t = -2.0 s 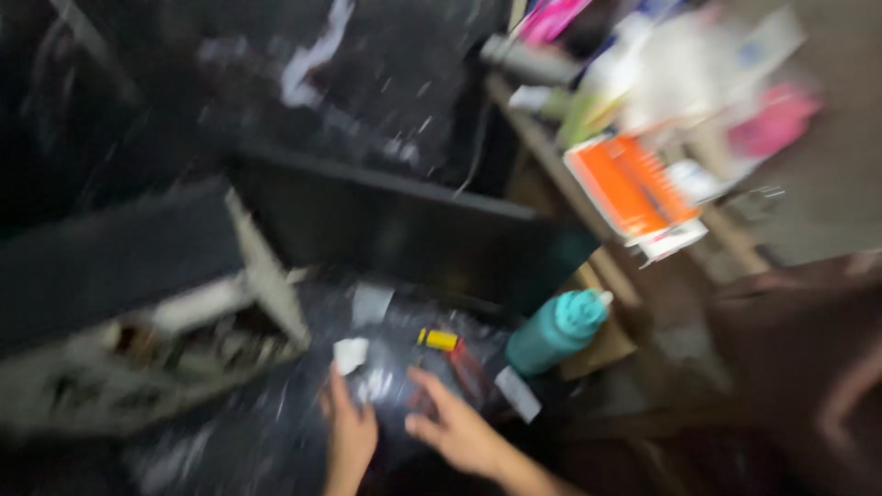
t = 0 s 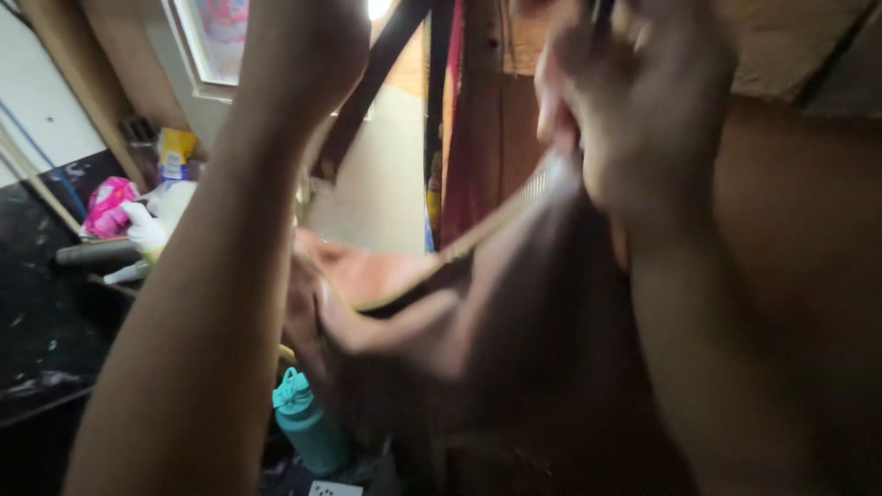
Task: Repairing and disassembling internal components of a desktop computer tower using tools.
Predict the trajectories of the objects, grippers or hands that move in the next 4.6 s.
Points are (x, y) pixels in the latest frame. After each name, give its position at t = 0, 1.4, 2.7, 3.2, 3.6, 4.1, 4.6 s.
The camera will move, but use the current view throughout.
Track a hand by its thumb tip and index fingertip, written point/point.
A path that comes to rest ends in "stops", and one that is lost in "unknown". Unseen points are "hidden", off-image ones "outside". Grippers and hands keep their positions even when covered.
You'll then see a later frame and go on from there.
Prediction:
brown shoulder bag: (462, 317) outside outside outside hidden hidden hidden
right hand: (559, 4)/(567, 42) outside outside outside outside outside outside

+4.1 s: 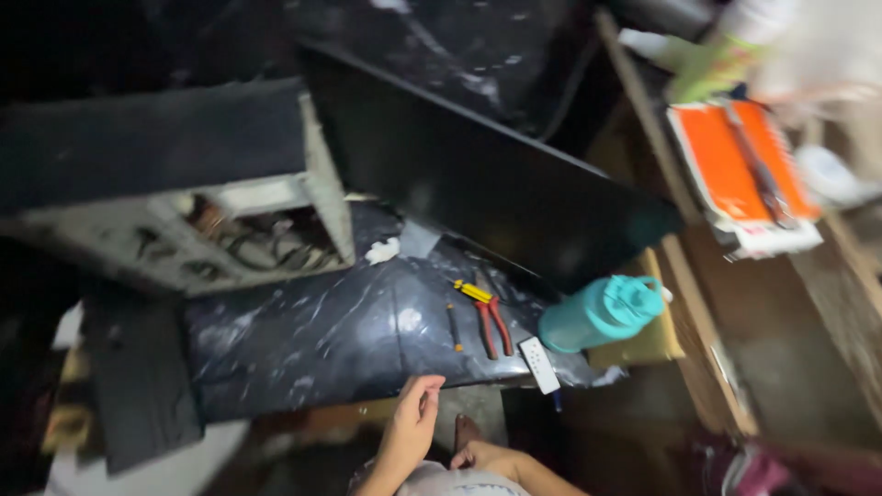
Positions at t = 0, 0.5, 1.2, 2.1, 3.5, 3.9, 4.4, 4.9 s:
open desktop computer tower: (186, 200) (186, 200) (184, 181) (219, 230) (241, 249) (253, 310) (293, 334) (289, 304)
left hand: (434, 392)/(440, 380) (381, 382)/(383, 369) (122, 253)/(42, 231) (145, 295)/(112, 276) (146, 292)/(108, 294) (147, 294)/(111, 304) (194, 295)/(170, 320) (198, 261)/(163, 272)
right hand: (461, 485)/(455, 482) (415, 382)/(414, 381) (322, 209)/(348, 175) (354, 266)/(364, 238) (373, 255)/(382, 235) (380, 273)/(396, 259) (388, 281)/(406, 289) (385, 263)/(406, 271)

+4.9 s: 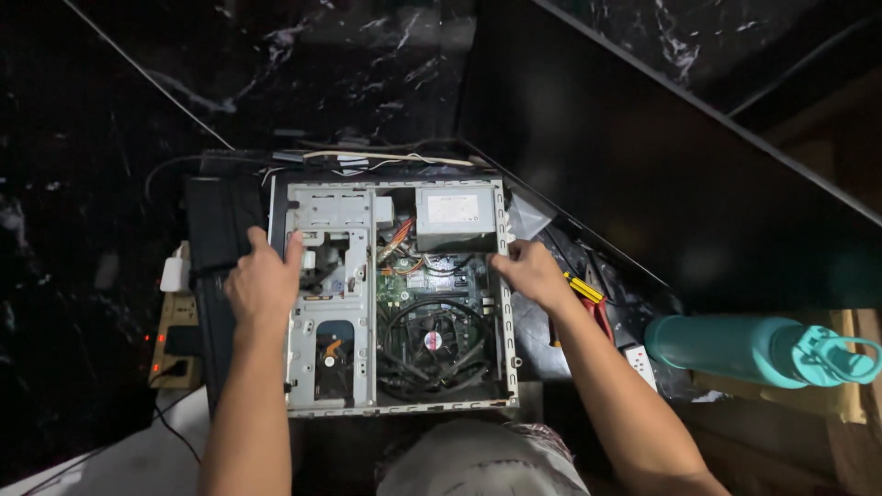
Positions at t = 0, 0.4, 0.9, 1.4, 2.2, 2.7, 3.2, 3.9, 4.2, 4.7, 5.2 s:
open desktop computer tower: (393, 293) (393, 295) (393, 315) (422, 300) stops
black cable: (434, 353) (434, 353) (434, 353) (434, 353) (434, 353) (479, 346) (477, 290) (497, 340) (523, 434) (572, 462) (529, 432)
yellow-handled screwdriver: (582, 287) (582, 287) (582, 287) (582, 287) (592, 289) (597, 311) (570, 312) (570, 325) stops
left hand: (298, 233)/(258, 239) (299, 289)/(270, 290) (295, 293)/(262, 298) (328, 287)/(294, 292) (489, 362)/(476, 362) (465, 394)/(471, 361) (457, 281)/(469, 266) (461, 327)/(475, 312) (474, 409)/(481, 411) (555, 451)/(557, 466) (505, 434)/(510, 411)
right hand: (492, 256)/(508, 264) (491, 273)/(501, 269) (499, 290)/(509, 282) (525, 274)/(529, 272) (594, 300)/(599, 288) (600, 325)/(606, 313) (574, 325)/(585, 306) (562, 385)/(553, 346) (581, 455)/(565, 437) (640, 449)/(632, 434) (598, 299)/(596, 290)

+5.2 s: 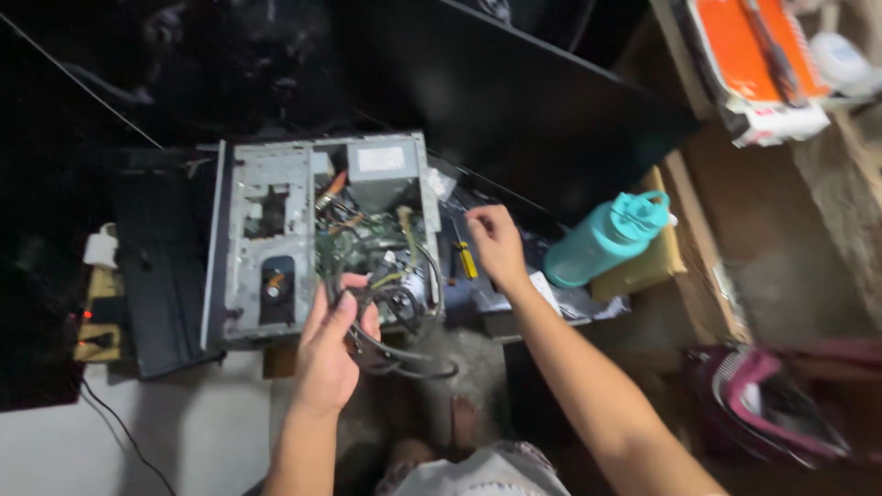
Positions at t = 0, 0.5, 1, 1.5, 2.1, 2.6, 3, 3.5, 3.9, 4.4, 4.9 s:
crumpled white tissue: (437, 182) (447, 178) (427, 291) (433, 313) (442, 341) (473, 333) (397, 345) (411, 345) (437, 344) (418, 361) (466, 364)
black cable: (393, 314) (330, 244) (361, 246) (408, 326) (426, 353) (430, 408) (425, 444) (431, 420) (424, 414) (384, 376) (385, 352)
left hand: (353, 298)/(362, 284) (319, 266)/(337, 255) (409, 292)/(415, 283) (376, 294)/(382, 304) (381, 313)/(394, 319) (374, 408)/(382, 392) (386, 438)/(404, 421) (406, 356)/(403, 350) (393, 339)/(390, 351) (354, 368)/(357, 365) (290, 320)/(291, 330)
right hand: (472, 222)/(471, 216) (445, 203)/(445, 190) (417, 299)/(416, 281) (485, 356)/(492, 353) (444, 352)/(437, 344) (479, 346)/(467, 346) (417, 346)/(412, 334) (427, 330)/(434, 350) (444, 345)/(443, 351) (429, 350)/(430, 360) (474, 360)/(471, 367)

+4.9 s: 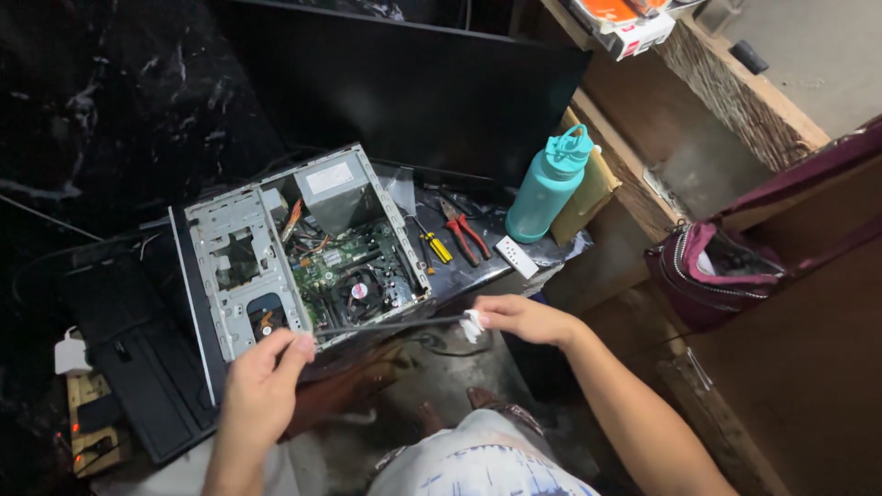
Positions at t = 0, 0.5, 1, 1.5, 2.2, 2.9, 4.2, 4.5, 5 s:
crumpled white tissue: (471, 325) (439, 336) (522, 324) (476, 349) (508, 316) (514, 305) (529, 295) (491, 311) (503, 307)
black cable: (400, 325) (426, 335) (456, 339) (474, 375) (455, 323) (423, 302) (447, 319) (436, 316) (426, 316)
left hand: (301, 338)/(303, 350) (433, 337)/(428, 347) (371, 366)/(367, 387) (468, 355)/(461, 365) (402, 367)/(391, 372) (297, 322)/(308, 340) (419, 341)/(424, 367) (406, 340)/(419, 362) (385, 348)/(399, 369)
right hand: (477, 321)/(477, 330) (445, 331)/(450, 341) (529, 323)/(528, 332) (480, 341)/(474, 344) (517, 311)/(513, 320) (505, 296)/(507, 306) (540, 275)/(530, 280) (476, 316)/(480, 309) (493, 286)/(470, 289)

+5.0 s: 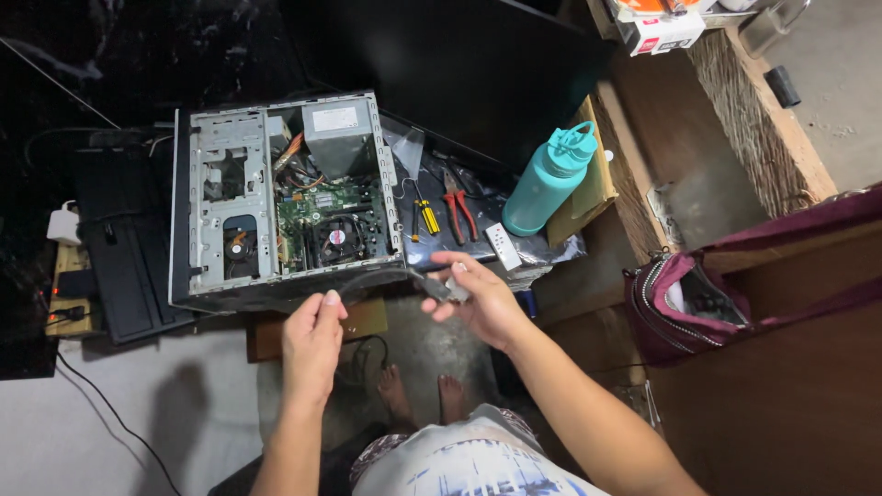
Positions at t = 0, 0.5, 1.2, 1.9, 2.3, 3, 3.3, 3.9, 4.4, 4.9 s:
crumpled white tissue: (456, 288) hidden hidden hidden hidden hidden (589, 241) (636, 214) (475, 272) hidden
black cable: (379, 277) (399, 288) (380, 270) (408, 270) (413, 304) (404, 303) (456, 282) (505, 252) (331, 268) (367, 251)
left hand: (332, 296)/(340, 319) (399, 300)/(402, 311) (384, 281)/(380, 289) (384, 282)/(387, 288) (404, 311)/(394, 315) (401, 320)/(386, 322) (320, 315)/(316, 317) (323, 336)/(314, 335) (229, 249)/(241, 269) (287, 235)/(302, 259)
right hand: (450, 265)/(429, 262) (422, 275)/(415, 276) (401, 279)/(399, 266) (437, 252)/(441, 253) (425, 317)/(420, 279) (435, 306)/(433, 291) (560, 238)/(570, 195) (630, 183)/(612, 210) (449, 267)/(451, 282) (395, 286)/(388, 265)

